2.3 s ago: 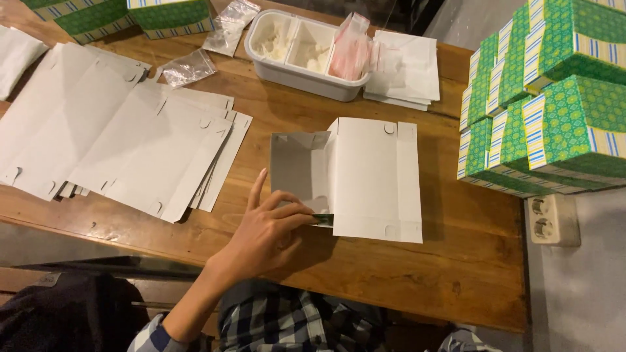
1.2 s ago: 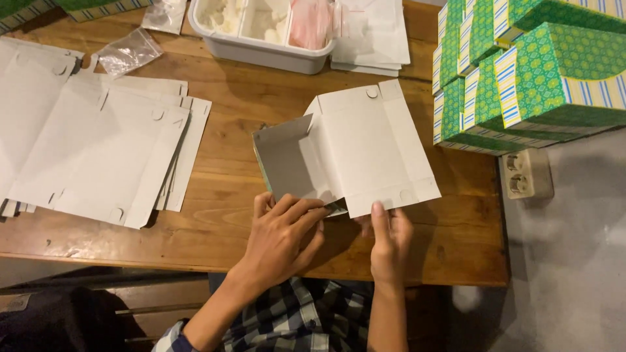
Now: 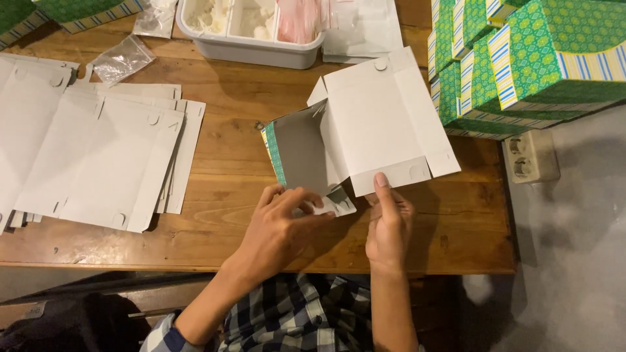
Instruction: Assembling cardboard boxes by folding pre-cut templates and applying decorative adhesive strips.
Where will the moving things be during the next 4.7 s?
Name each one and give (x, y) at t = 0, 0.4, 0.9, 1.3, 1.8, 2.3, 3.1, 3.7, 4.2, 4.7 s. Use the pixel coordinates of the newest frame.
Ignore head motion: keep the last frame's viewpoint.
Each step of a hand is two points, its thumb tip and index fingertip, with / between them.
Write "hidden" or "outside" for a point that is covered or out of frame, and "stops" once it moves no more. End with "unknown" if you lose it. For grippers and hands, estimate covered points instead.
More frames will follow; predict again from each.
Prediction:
partly folded cardboard box, white inside and green outside: (352, 135) (356, 142) (357, 141) (356, 139) (348, 145) (345, 144) (341, 134) (343, 144) stops
left hand: (311, 225)/(324, 222) (315, 221)/(320, 231) (327, 217)/(330, 211) (328, 192)/(327, 189) (327, 192)/(333, 190) (325, 192)/(332, 186) (325, 188)/(329, 185) (325, 191)/(327, 189) stops
right hand: (382, 188)/(373, 190) (390, 190)/(378, 189) (373, 200)/(370, 226) (371, 198)/(368, 198) (342, 208)/(342, 202) (345, 211)/(343, 215) (340, 201)/(339, 214) (337, 210)/(337, 212) (338, 208)/(338, 216) (339, 207)/(339, 217)

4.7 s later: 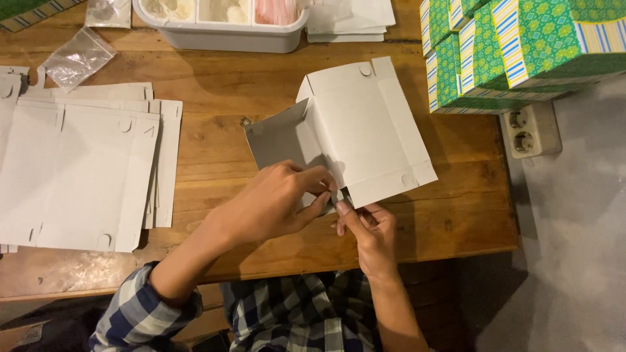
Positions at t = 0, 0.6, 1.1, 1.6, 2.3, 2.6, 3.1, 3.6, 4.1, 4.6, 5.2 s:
partly folded cardboard box, white inside and green outside: (338, 140) (339, 150) (342, 137) (343, 152) (337, 151) (339, 155) (343, 164) (326, 195) (306, 196) (281, 182) (270, 164)
left hand: (325, 198)/(329, 193) (323, 208)/(321, 208) (333, 204)/(338, 200) (330, 217)/(335, 214) (337, 225)/(338, 209) (332, 222)/(334, 216) (327, 217)/(329, 215) (278, 226)/(281, 222) (254, 190)/(259, 181) (285, 225)/(228, 147) (293, 240)/(282, 173)
right hand: (339, 206)/(339, 216) (335, 213)/(335, 227) (347, 204)/(346, 215) (342, 213)/(341, 218) (344, 219)/(339, 213) (338, 216)/(335, 222) (335, 221)/(337, 215) (410, 205)/(400, 193) (378, 220)/(380, 200) (305, 251)/(304, 236) (337, 192)/(318, 169)

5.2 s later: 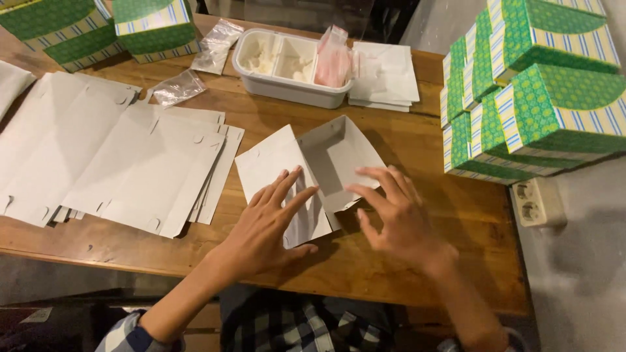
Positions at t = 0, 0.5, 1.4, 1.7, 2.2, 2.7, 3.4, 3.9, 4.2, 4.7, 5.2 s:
partly folded cardboard box, white inside and green outside: (309, 179) (317, 157) (325, 144) (327, 141) (327, 139) (329, 145) (332, 146) (335, 138) (336, 139) (340, 145) (342, 143)
left hand: (314, 249)/(317, 188) (315, 216)/(321, 205) (319, 181)/(319, 179) (320, 173)/(317, 171) (320, 175)/(318, 175) (340, 178)/(336, 177) (362, 182)/(349, 190) (341, 175)/(347, 171) (354, 176)/(356, 173) (356, 173)/(360, 170) (357, 174)/(361, 172)
right hand: (359, 213)/(347, 189) (354, 197)/(355, 194) (362, 195)/(364, 194) (367, 192)/(370, 192) (377, 188)/(380, 186) (365, 188)/(365, 190) (354, 187)/(364, 188) (356, 183)/(361, 186) (359, 181)/(362, 189) (367, 180)/(369, 189) (368, 175)/(368, 185)

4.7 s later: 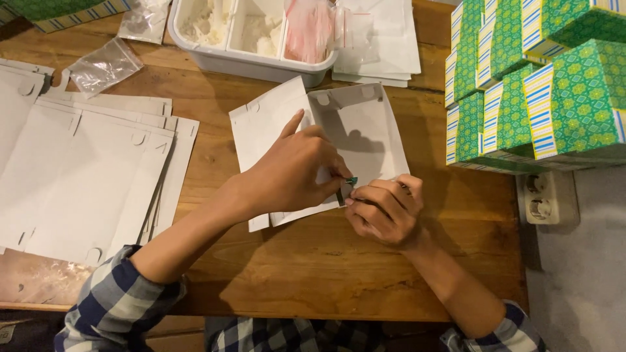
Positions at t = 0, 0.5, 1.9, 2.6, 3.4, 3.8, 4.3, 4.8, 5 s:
partly folded cardboard box, white inside and green outside: (317, 150) (319, 149) (314, 155) (308, 168) (338, 198) (341, 182) (344, 178) (344, 202) (344, 200)
left hand: (338, 187)/(343, 181) (339, 191)/(345, 185) (328, 208)/(347, 184) (323, 234)/(333, 204) (281, 231)/(292, 232) (265, 201)/(282, 207) (208, 134)/(274, 211) (428, 141)/(411, 229) (422, 198)/(419, 219)
right hand: (353, 194)/(354, 206) (354, 190)/(353, 204) (345, 204)/(353, 206) (389, 190)/(383, 183) (393, 146)/(388, 135) (406, 149)/(406, 121) (410, 160)/(413, 133) (410, 174)/(413, 157) (407, 178)/(415, 155)

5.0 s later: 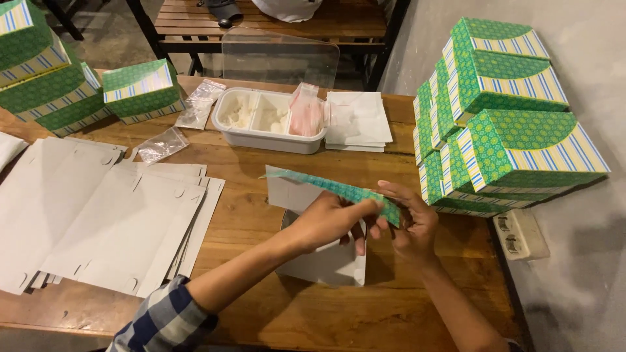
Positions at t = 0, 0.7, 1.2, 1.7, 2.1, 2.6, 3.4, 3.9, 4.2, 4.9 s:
partly folded cardboard box, white inside and green outside: (331, 220) (318, 216) (314, 215) (301, 220) (301, 221) (309, 216) (308, 212) (308, 213) (307, 210) (310, 214)
left hand: (379, 208)/(382, 227) (368, 209)/(354, 224) (344, 211)/(349, 211) (350, 221)/(349, 215) (351, 224)/(349, 217) (342, 214)/(347, 207) (352, 222)/(353, 215) (350, 224)/(351, 218) (349, 219)/(351, 212) (358, 231)/(350, 203)
right hand: (378, 205)/(381, 187) (379, 206)/(385, 198) (374, 214)/(380, 207) (371, 226)/(372, 214) (372, 226)/(370, 218) (379, 218)/(381, 207) (369, 220)/(369, 218) (366, 220)/(369, 219) (364, 222)/(366, 221) (375, 215)/(379, 203)

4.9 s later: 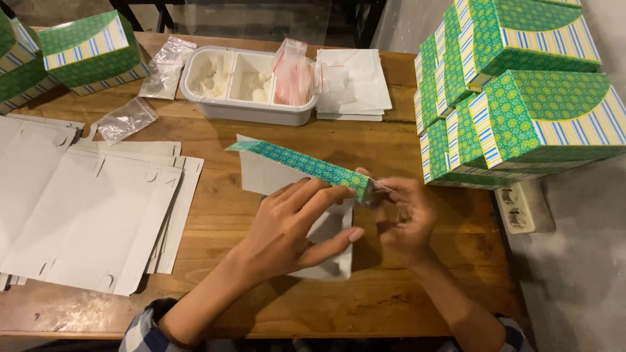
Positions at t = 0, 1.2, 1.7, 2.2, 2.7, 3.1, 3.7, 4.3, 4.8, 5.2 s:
partly folded cardboard box, white inside and green outside: (301, 203) (290, 194) (292, 193) (296, 196) (292, 199) (293, 198) (293, 202) (290, 194) (288, 197) (288, 191)
left hand: (358, 227)/(349, 194) (344, 207)/(346, 198) (347, 208)/(347, 197) (349, 216)/(355, 205) (348, 218)/(344, 214) (344, 221)/(348, 210) (350, 222)/(350, 214) (346, 219)/(349, 210) (341, 218)/(339, 206) (349, 225)/(334, 203)
right hand: (375, 199)/(379, 185) (360, 206)/(364, 194) (361, 206)/(363, 198) (365, 207)/(371, 204) (360, 215)/(366, 214) (365, 211)/(370, 206) (364, 214)/(373, 216) (360, 215)/(368, 215) (357, 217)/(359, 212) (349, 226)/(355, 210)

